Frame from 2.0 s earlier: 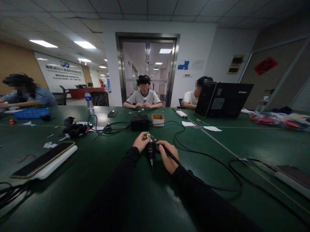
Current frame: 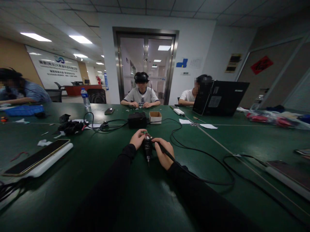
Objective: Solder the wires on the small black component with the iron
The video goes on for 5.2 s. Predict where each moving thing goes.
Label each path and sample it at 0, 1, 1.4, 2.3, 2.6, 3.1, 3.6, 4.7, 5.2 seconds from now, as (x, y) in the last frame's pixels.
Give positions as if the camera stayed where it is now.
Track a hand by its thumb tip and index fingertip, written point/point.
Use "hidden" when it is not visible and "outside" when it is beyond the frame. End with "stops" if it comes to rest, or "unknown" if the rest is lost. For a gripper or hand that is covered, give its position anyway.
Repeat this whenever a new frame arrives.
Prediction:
black corded soldering iron: (163, 149) (163, 148) (163, 148) (163, 149) (163, 148) (165, 147) (170, 151) stops
left hand: (145, 136)/(147, 131) (145, 136)/(147, 131) (145, 135)/(147, 131) (145, 135)/(147, 131) (145, 135)/(146, 132) (143, 136)/(146, 134) (149, 142)/(147, 137) unknown
right hand: (156, 143)/(151, 142) (156, 143)/(152, 142) (156, 143)/(152, 142) (156, 143)/(152, 142) (157, 143)/(153, 142) (159, 142)/(155, 142) (164, 145)/(160, 144) stops

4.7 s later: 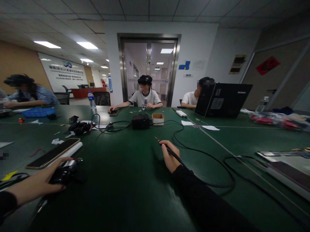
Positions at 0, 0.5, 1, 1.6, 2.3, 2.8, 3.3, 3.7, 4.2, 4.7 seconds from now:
black motor assembly with metal shaft: hidden hidden (95, 162) (147, 146) stops
black corded soldering iron: (169, 150) (170, 150) (168, 148) (169, 148) (168, 148) (165, 147) (164, 149) (164, 148) (162, 150) (162, 150)
right hand: (163, 145)/(159, 144) (164, 144)/(160, 144) (162, 142)/(159, 143) (164, 142)/(160, 142) (163, 141)/(159, 141) (159, 141)/(155, 141) (157, 142)/(153, 142) (157, 143)/(153, 142) (155, 145)/(150, 143) (155, 145)/(151, 143)

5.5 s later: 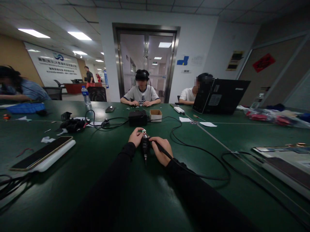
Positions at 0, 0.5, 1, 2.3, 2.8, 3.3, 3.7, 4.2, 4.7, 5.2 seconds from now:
black motor assembly with metal shaft: (145, 145) (146, 145) (146, 145) (146, 145) (146, 145) (145, 146) (147, 144) (94, 162) (86, 167) (77, 172)
black corded soldering iron: (160, 148) (161, 148) (162, 148) (162, 148) (162, 147) (166, 144) stops
left hand: (144, 134)/(144, 131) (144, 134)/(144, 131) (145, 133)/(144, 130) (145, 133)/(143, 130) (144, 133)/(144, 131) (148, 136)/(141, 133) (151, 150)/(146, 136) (96, 170)/(100, 149) unknown
right hand: (153, 142)/(149, 141) (153, 142)/(149, 141) (154, 141)/(150, 141) (155, 142)/(150, 141) (156, 141)/(151, 141) (160, 138)/(156, 138) stops

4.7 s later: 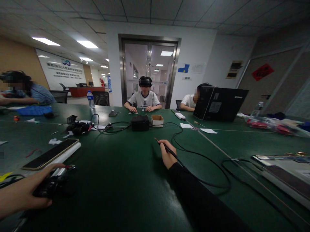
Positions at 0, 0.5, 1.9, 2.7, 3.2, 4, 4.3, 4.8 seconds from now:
black motor assembly with metal shaft: (92, 169) (83, 174) (146, 149) stops
black corded soldering iron: (168, 149) (167, 150) (168, 149) (165, 151) (162, 153) stops
right hand: (162, 144)/(158, 143) (162, 144)/(158, 144) (162, 143)/(158, 143) (159, 145)/(155, 144) (156, 147)/(152, 145) stops

